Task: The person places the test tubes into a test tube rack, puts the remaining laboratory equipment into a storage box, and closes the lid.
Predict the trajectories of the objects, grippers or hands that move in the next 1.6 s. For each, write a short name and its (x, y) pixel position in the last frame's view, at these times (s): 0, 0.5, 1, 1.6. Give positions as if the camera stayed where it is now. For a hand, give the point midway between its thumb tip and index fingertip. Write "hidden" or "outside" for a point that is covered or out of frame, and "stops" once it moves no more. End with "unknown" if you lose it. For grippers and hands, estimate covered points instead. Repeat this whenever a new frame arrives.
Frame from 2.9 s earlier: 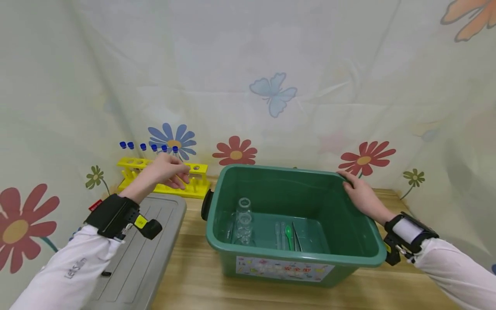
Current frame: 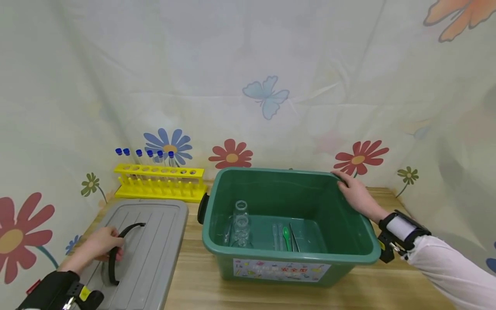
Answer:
gray storage box lid with black handle: (132, 253) (127, 248) (126, 237) (129, 220)
left hand: (127, 240) (123, 231) (121, 217) (125, 197)

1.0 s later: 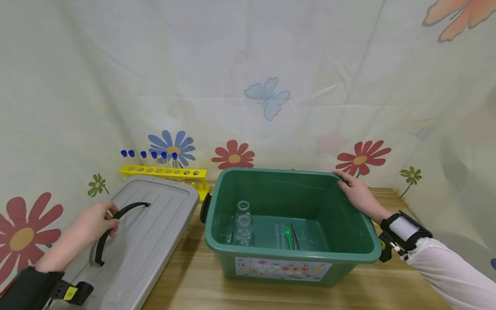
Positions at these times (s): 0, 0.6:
gray storage box lid with black handle: (131, 236) (134, 218)
left hand: (126, 217) (130, 197)

